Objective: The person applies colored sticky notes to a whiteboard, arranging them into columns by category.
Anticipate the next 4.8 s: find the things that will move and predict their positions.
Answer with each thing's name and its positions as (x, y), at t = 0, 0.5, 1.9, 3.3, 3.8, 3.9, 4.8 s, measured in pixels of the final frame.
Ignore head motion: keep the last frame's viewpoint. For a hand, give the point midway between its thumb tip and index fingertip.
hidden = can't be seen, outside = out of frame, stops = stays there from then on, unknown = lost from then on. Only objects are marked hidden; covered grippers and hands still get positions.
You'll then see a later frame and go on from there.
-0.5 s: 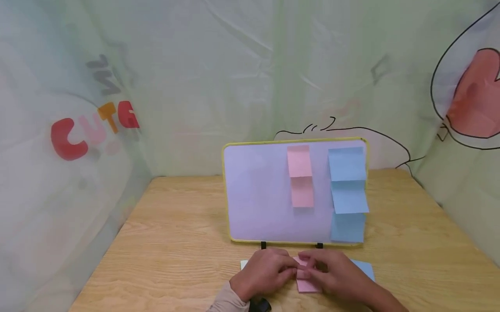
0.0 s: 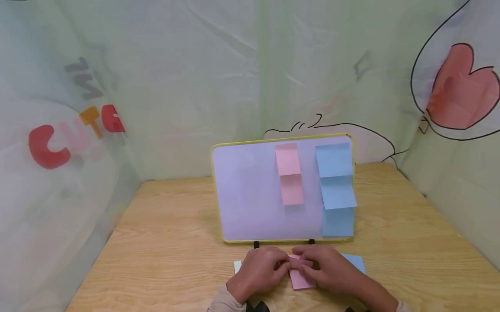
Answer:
pink sticky note: (298, 263) (297, 258) (297, 255) (305, 242) (305, 238) (306, 238) (298, 220)
right hand: (308, 266) (306, 260) (314, 252) (324, 241) (324, 240) (322, 238) (317, 223)

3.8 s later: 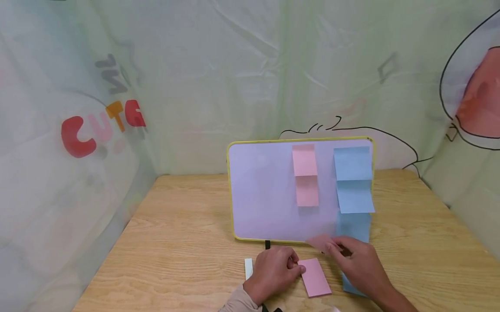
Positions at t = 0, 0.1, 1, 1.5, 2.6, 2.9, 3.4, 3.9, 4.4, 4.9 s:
pink sticky note: (318, 242) (319, 241) (312, 223) (312, 220) (311, 220) (309, 220) (308, 221) (307, 222) stops
left hand: (312, 265) (312, 265) (312, 262) (312, 251) (310, 226) (311, 217) (314, 215) (312, 215) (310, 217) (315, 221)
right hand: (338, 245) (337, 243) (332, 227) (333, 226) (330, 223) (328, 225) (326, 227) (323, 228) stops

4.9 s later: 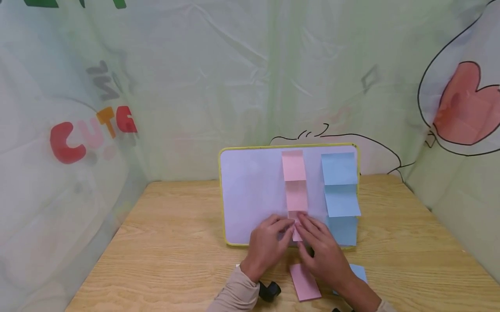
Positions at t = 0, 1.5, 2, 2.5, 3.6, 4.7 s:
left hand: (305, 224) (303, 242) stops

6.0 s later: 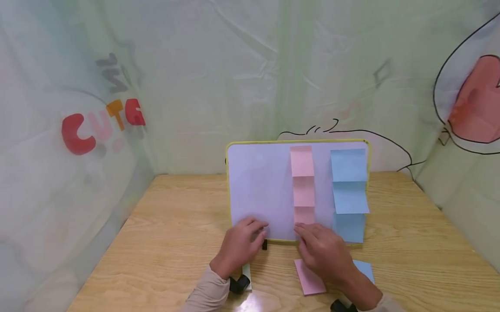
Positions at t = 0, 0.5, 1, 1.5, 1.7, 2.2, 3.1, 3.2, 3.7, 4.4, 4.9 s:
narrow pale green sticky note: hidden hidden hidden hidden hidden (247, 269) (248, 264) (248, 263) (251, 258) (251, 257) (253, 252)
left hand: (279, 229) (262, 232) (259, 237) (258, 245) (259, 245) (257, 261) stops
right hand: (309, 233) (265, 258) (254, 280) (259, 276) (260, 271) (260, 272) (257, 263) (257, 262) (261, 258) (263, 252) (267, 246)

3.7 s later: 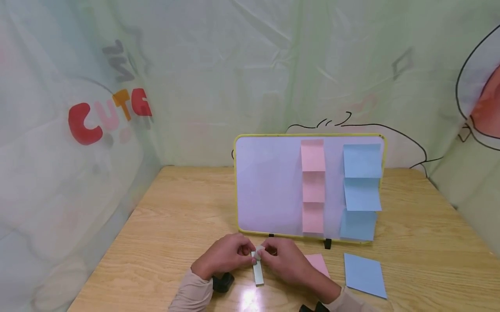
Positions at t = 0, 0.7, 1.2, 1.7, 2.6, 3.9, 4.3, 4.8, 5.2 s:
narrow pale green sticky note: (258, 254) (258, 253) (260, 248) (261, 246) (265, 228) (273, 167) (271, 156) (267, 151) (266, 150)
left hand: (268, 257) (266, 257) (266, 256) (266, 256) (267, 253) (268, 234) (270, 214) (269, 191) (269, 174)
right hand: (268, 254) (270, 248) (274, 243) (277, 241) (284, 225) (292, 171) (288, 163) (282, 160) (281, 159)

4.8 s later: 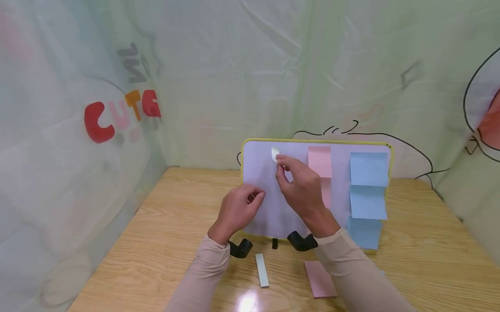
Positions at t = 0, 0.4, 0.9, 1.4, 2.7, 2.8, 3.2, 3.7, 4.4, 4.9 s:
left hand: (275, 195) (275, 178) (280, 165) (285, 165) (290, 179) (289, 180) (290, 180) (288, 182) (290, 183) (291, 185)

